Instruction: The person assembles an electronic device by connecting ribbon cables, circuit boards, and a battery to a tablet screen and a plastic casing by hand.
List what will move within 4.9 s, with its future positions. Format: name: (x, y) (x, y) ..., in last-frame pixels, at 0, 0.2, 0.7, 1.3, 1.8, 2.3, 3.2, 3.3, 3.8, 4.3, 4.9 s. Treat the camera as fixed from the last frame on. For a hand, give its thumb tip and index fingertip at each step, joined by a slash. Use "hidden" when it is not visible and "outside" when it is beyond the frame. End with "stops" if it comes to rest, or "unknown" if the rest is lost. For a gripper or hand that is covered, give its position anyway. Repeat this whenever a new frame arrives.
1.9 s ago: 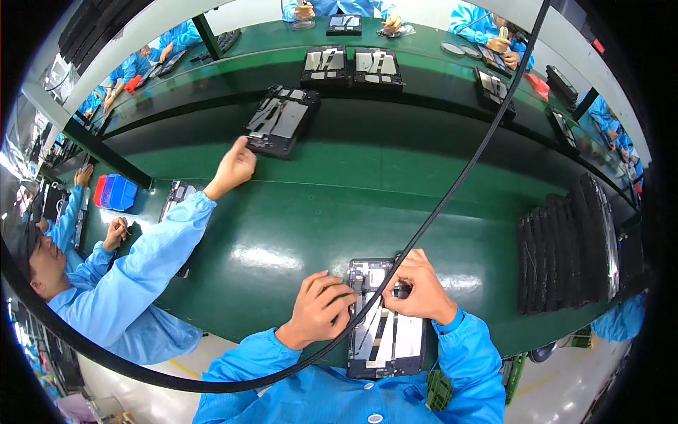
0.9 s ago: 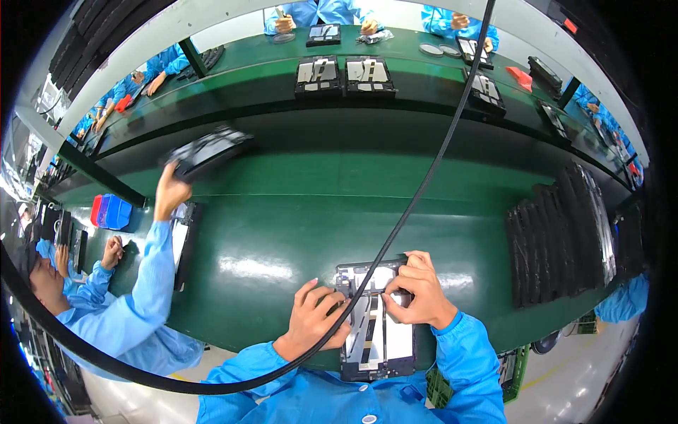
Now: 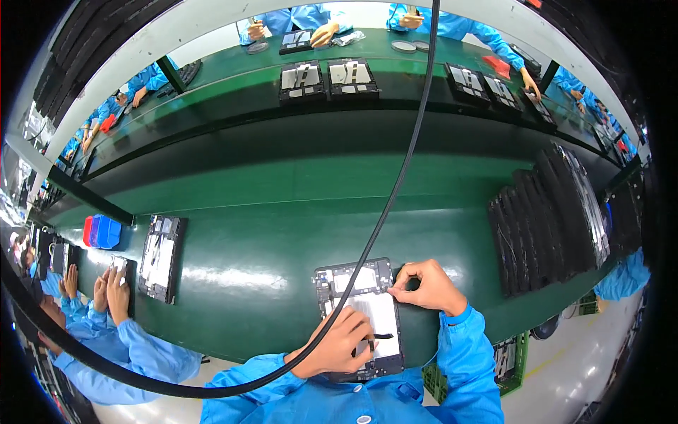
left hand: (369, 344)/(368, 335) (373, 331)/(371, 322) (372, 330)/(370, 322) (374, 330)/(373, 323) (370, 330)/(370, 323) (372, 329)/(370, 319) (378, 323)/(373, 319) (380, 324)/(374, 318) (382, 327)/(376, 320) (367, 332)/(365, 309) (319, 353)/(329, 343)
right hand: (391, 293)/(398, 289) (392, 294)/(398, 291) (392, 296)/(398, 292) (390, 293)/(395, 290) (371, 281)/(374, 274) (367, 282)/(369, 273) (386, 296)/(377, 260) (386, 295)/(379, 259) (391, 297)/(382, 261) (390, 289)/(387, 258) (346, 330)/(344, 325)

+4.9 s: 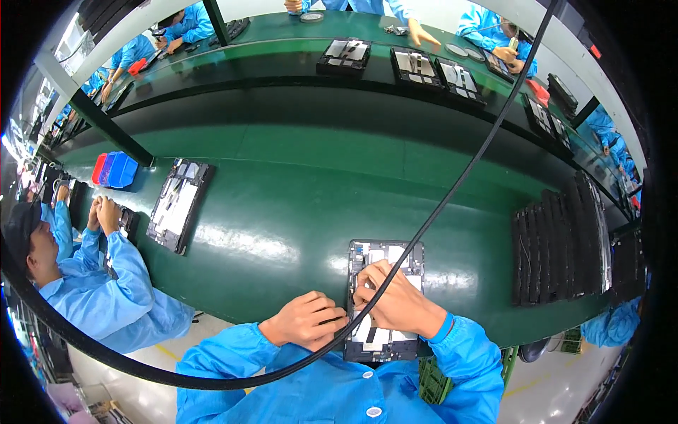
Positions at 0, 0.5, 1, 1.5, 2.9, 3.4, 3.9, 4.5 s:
open tablet assembly with ribbon cables on black foam pad: (386, 300) (384, 300) (382, 300) (375, 301) (369, 299) stops
left hand: (330, 328)/(344, 319) (331, 333)/(348, 321) (329, 332)/(348, 324) (321, 333)/(339, 324) (320, 336)/(327, 326) (322, 317)/(332, 308) (324, 320)/(333, 309) (326, 306)/(332, 295)
right hand: (363, 309)/(363, 303) (368, 315)/(359, 311) (368, 317)/(357, 309) (362, 323)/(359, 318) (357, 306)/(349, 297) (356, 304)/(347, 294) (357, 294)/(346, 284) (349, 282)/(342, 277)

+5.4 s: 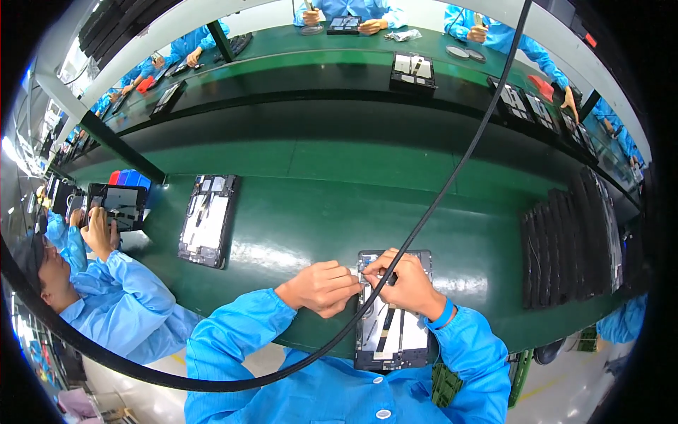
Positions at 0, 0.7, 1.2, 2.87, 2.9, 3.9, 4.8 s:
open tablet assembly with ribbon cables on black foam pad: (393, 310) (401, 313) (399, 305) (153, 241) stops
open tablet assembly with ribbon cables on black foam pad: (606, 227) (606, 227) (606, 227) (438, 280) (431, 285) (401, 305) (400, 303)
left hand: (341, 297)/(359, 286) (349, 292)/(364, 286) (374, 369)/(394, 343) (369, 258)/(380, 235) (370, 259)/(379, 235) (365, 282)/(382, 243) (367, 281)/(385, 243)
right hand: (370, 278)/(369, 272) (377, 277)/(376, 254) (587, 279)/(604, 266) (438, 339)/(445, 322) (415, 343)/(419, 328) (408, 251)/(414, 246) (403, 257)/(409, 255)

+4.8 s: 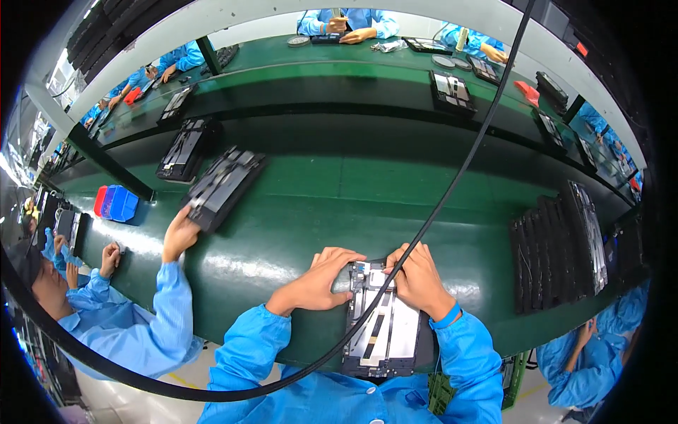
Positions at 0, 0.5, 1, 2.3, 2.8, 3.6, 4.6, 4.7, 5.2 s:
left hand: (348, 296)/(365, 259) (350, 298)/(366, 259) (344, 294)/(365, 258) (347, 300)/(353, 291) (354, 306)/(356, 291) (372, 321)/(380, 312) (387, 312)/(390, 288) (381, 314)/(390, 282) (376, 327)/(407, 301)
right hand: (384, 272)/(390, 269) (385, 273)/(392, 269) (384, 273)/(390, 269) (389, 299)/(394, 295) (390, 297)/(395, 295) (412, 296)/(418, 294) (417, 298)/(421, 295) stops

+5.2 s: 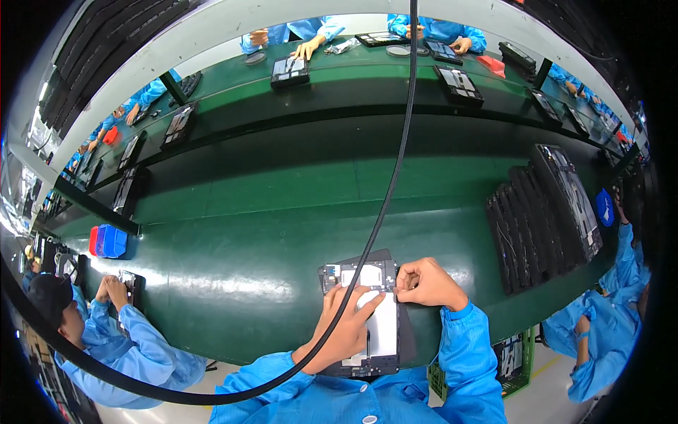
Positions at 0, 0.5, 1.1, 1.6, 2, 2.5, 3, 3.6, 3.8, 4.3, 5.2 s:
left hand: (357, 327)/(383, 297) (368, 320)/(381, 296) (370, 319)/(379, 296) (369, 316)/(382, 295) (367, 315)/(382, 295) (362, 315)/(380, 297) (362, 308)/(380, 297) (364, 313)/(381, 297) (362, 313)/(380, 297) (364, 309)/(381, 295) (365, 308)/(381, 294)
right hand: (396, 294)/(400, 290) (392, 294)/(395, 289) (398, 284)/(398, 279) (378, 273)/(377, 266) (383, 270)/(383, 262) (385, 272)/(386, 261) (388, 280)/(379, 261) (386, 286)/(378, 266) (390, 289)/(384, 282) (380, 282)/(378, 274) (380, 283)/(381, 276)

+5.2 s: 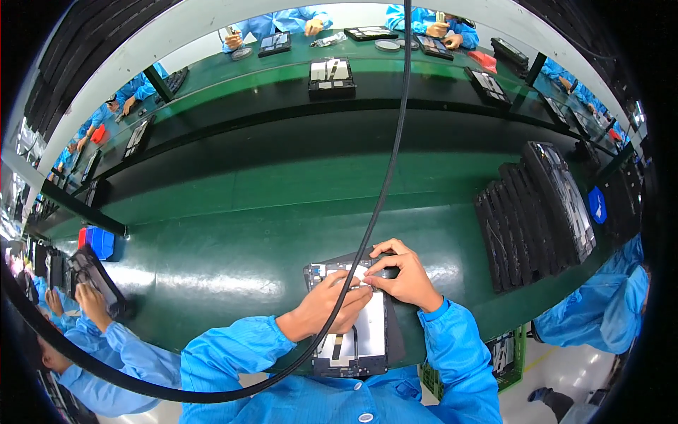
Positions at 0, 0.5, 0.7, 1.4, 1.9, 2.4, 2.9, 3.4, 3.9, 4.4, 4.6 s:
left hand: (353, 307)/(369, 293) (353, 308)/(369, 294) (352, 310)/(368, 295) (348, 304)/(364, 292) (305, 317)/(315, 306) (314, 319)/(323, 305) (314, 322)/(322, 307) (305, 335)/(320, 326) (309, 354)/(316, 344) (307, 353)/(313, 342) (307, 350)/(313, 338)
right hand: (367, 282)/(368, 274) (375, 287)/(362, 266) (376, 291)/(359, 259) (377, 292)/(356, 263) (378, 287)/(362, 260) (346, 310)/(342, 297) (351, 323)/(358, 321) (346, 341)/(358, 335) (333, 332)/(334, 327) (325, 321)/(327, 317) (325, 319)/(327, 316)

